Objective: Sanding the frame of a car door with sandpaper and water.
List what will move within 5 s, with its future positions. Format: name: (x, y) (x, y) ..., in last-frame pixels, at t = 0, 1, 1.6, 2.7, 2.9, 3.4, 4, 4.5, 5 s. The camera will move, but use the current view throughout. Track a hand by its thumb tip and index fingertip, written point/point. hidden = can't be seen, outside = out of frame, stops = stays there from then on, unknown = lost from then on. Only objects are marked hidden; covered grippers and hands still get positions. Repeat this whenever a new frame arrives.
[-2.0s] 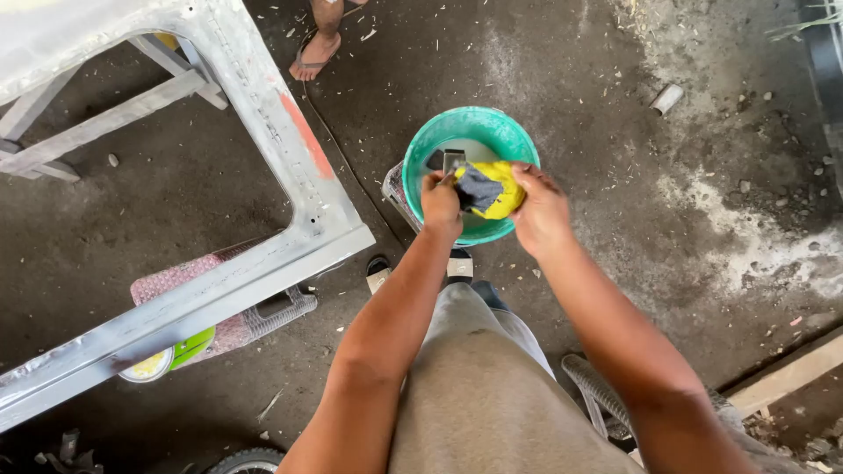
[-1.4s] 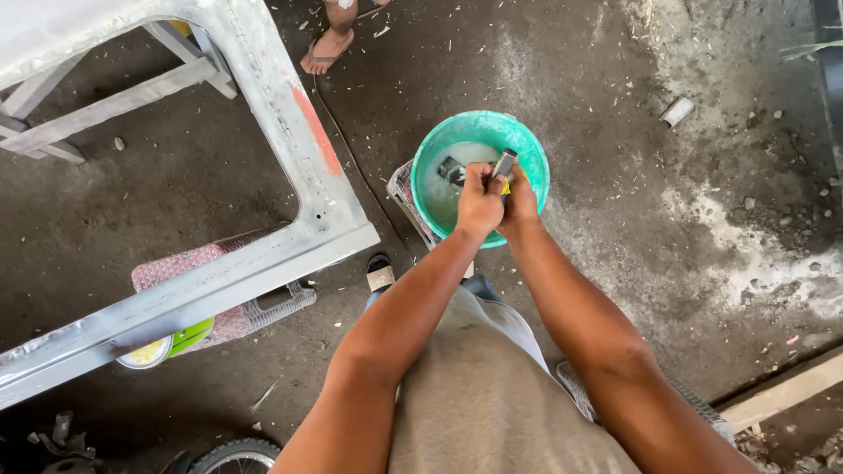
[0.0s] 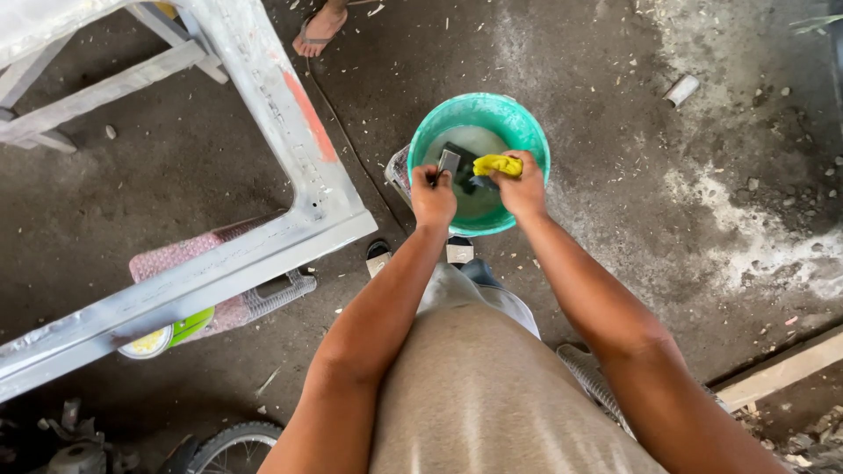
yellow and grey cloth: (497, 166) (468, 187) (493, 175) (488, 173) (488, 170) (504, 164) (483, 170) (464, 172) (462, 170)
small folded dark sandpaper: (447, 165) (435, 176) (466, 153) (463, 184) (464, 183) (461, 171) (442, 172) (444, 168) (447, 163)
left hand: (446, 171)/(437, 171) (434, 185)/(429, 184) (461, 166)/(460, 165) (478, 185)/(471, 179) (480, 184)/(474, 179) (468, 185)/(457, 175) (452, 184)/(440, 167) (451, 182)/(441, 164) (452, 177)/(444, 159)
right hand: (490, 170)/(504, 157) (480, 191)/(472, 185) (516, 173)/(509, 159) (492, 144)/(488, 153) (489, 146)/(492, 145) (510, 138)/(512, 135) (488, 157)/(489, 150) (476, 166)/(471, 153) (459, 192)/(457, 186)

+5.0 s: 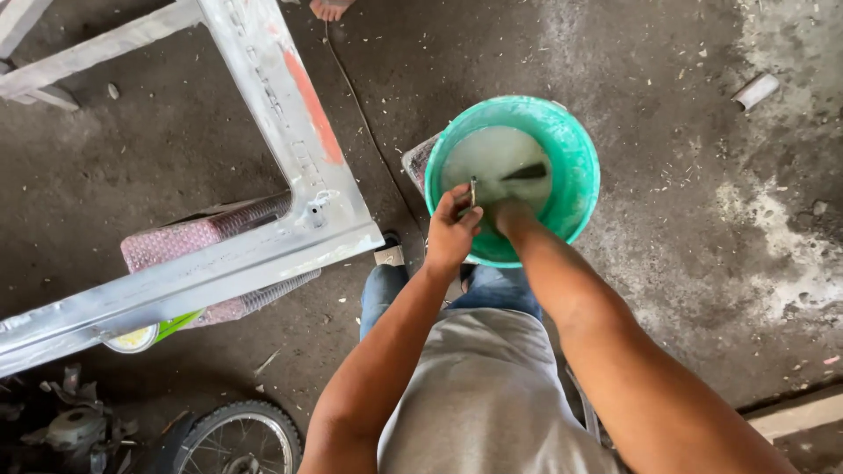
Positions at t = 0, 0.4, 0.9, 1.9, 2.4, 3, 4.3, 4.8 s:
yellow and grey cloth: (489, 201) (488, 200) (518, 203) (521, 199) (528, 200) (465, 213) (191, 269) (252, 238)
small folded dark sandpaper: (473, 194) (455, 184) (495, 206) (495, 209) (501, 213) (426, 216) (166, 310) (168, 305)
left hand: (478, 210)/(471, 188) (462, 199)/(453, 180) (509, 213)/(505, 187) (509, 215)/(510, 190) (513, 223)/(507, 199) (438, 227)/(423, 207) (174, 319)/(168, 305) (175, 314)/(170, 301)
right hand: (482, 210)/(480, 203) (516, 210)/(520, 205) (537, 177)/(513, 185) (513, 185)/(519, 180) (525, 183)/(528, 180) (461, 200)/(466, 185) (216, 279)/(191, 265) (260, 259)/(256, 235)

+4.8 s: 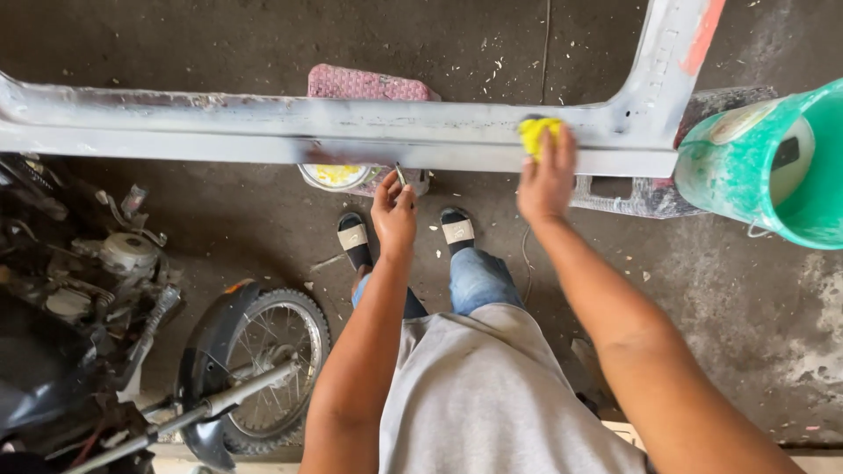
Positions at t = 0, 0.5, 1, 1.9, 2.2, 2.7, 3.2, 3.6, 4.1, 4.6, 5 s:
yellow and grey cloth: (537, 133) (347, 128) (375, 130) (268, 121) (116, 102) (256, 125) (149, 122) (278, 115) (303, 94) stops
small folded dark sandpaper: (400, 176) (319, 162) (243, 160) (137, 128) (64, 122) (65, 123) (78, 113) (130, 115) (232, 128) (254, 130) (256, 127)
left hand: (409, 189)/(399, 172) (324, 176)/(320, 160) (249, 173)/(244, 159) (146, 141)/(138, 126) (77, 133)/(61, 119) (76, 133)/(62, 119) (90, 127)/(77, 111) (140, 128)/(132, 117) (224, 139)/(232, 125) (244, 145)/(251, 135) (243, 140)/(245, 130)
right hand: (529, 160)/(549, 130) (357, 158)/(347, 122) (362, 152)/(378, 124) (255, 154)/(258, 114) (118, 139)/(92, 101) (256, 145)/(251, 123) (167, 136)/(150, 127) (274, 122)/(288, 110) (304, 94)/(310, 75) (298, 92)/(309, 74) (299, 88)/(309, 70)

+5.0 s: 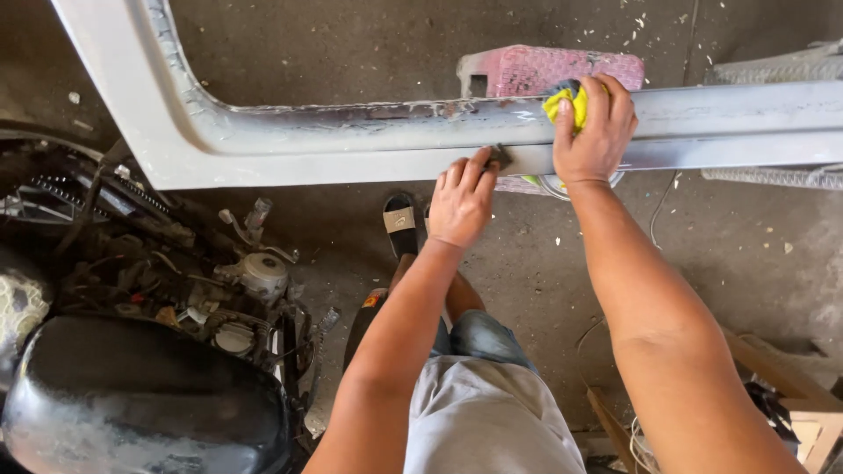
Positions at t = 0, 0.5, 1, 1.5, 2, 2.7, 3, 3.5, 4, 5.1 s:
yellow and grey cloth: (565, 104) (529, 104) (393, 129) (375, 123) (373, 117) (151, 141) (143, 133) (134, 136) (130, 129) (93, 65)
small folded dark sandpaper: (497, 158) (398, 145) (341, 155) (230, 159) (108, 148) (9, 60) (60, 164) (52, 114) outside outside
left hand: (476, 177)/(482, 164) (392, 171)/(394, 149) (339, 180)/(339, 166) (226, 186)/(224, 164) (105, 183)/(103, 154) (11, 97)/(2, 62) (56, 192)/(54, 168) (49, 151)/(49, 120) outside outside
right hand: (564, 103)/(585, 79) (532, 104)/(548, 81) (383, 141)/(388, 112) (365, 136)/(365, 102) (359, 129)/(368, 94) (161, 171)/(136, 129) (156, 164)/(126, 122) (153, 168)/(113, 127) (146, 158)/(112, 122) (114, 95)/(74, 49)

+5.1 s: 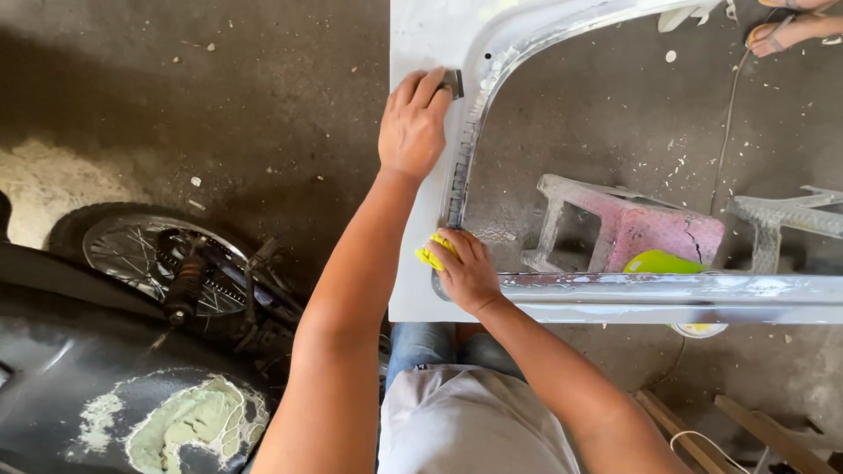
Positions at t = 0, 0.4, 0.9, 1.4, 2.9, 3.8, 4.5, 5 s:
yellow and grey cloth: (435, 250) (433, 253) (436, 253) (433, 256) (430, 252) (431, 252) (409, 182) (391, 248)
small folded dark sandpaper: (450, 84) (456, 130) (431, 180) (422, 202) (447, 88) (410, 230) (403, 267) (398, 276)
left hand: (436, 113)/(447, 95) (438, 150)/(450, 134) (414, 199)/(423, 183) (411, 212)/(414, 203) (429, 115)/(438, 99) (396, 249)/(403, 234) (397, 285)/(399, 271) (399, 293)/(403, 276)
right hand: (440, 268)/(431, 243) (437, 269)/(428, 245) (439, 270)/(430, 247) (437, 271)/(429, 250) (433, 270)/(424, 245) (436, 268)/(425, 244) (415, 188)/(408, 162) (401, 253)/(385, 241)

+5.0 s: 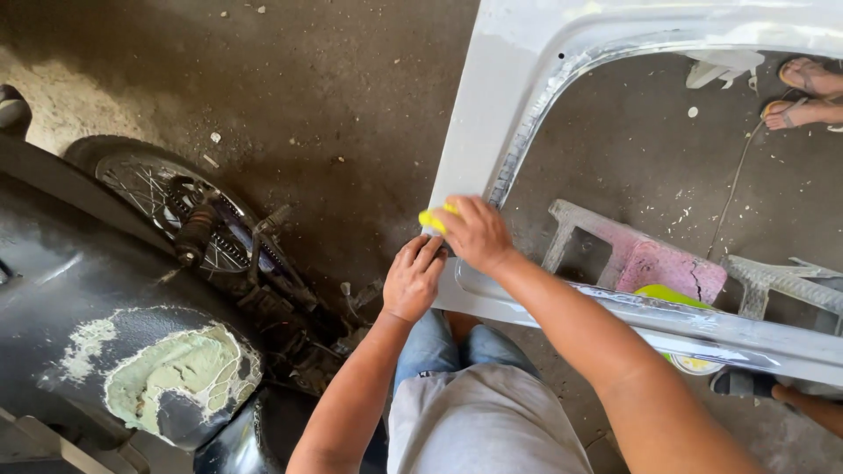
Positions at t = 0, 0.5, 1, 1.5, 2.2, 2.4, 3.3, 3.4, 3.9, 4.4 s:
yellow and grey cloth: (436, 220) (484, 176) (461, 272) (454, 268) (458, 275) (458, 277) (467, 271) (472, 270) (490, 273) (500, 268)
small folded dark sandpaper: (439, 249) (452, 237) (491, 144) (450, 216) (471, 187) (452, 228) (390, 234) (416, 246) (417, 251) (402, 241)
left hand: (435, 265)/(444, 250) (439, 257)/(448, 243) (470, 155)/(480, 148) (436, 234)/(447, 215) (455, 216)/(464, 197) (440, 248)/(450, 230) (394, 253)/(392, 240) (413, 264)/(411, 256) (419, 272)/(418, 264) (404, 260)/(401, 247)
right hand: (444, 228)/(433, 211) (483, 190)/(491, 165) (469, 286)/(463, 265) (463, 291)/(453, 269) (459, 293)/(457, 270) (462, 291)/(458, 268) (475, 285)/(471, 262) (479, 285)/(474, 263) (496, 285)/(493, 264) (503, 281)/(504, 262)

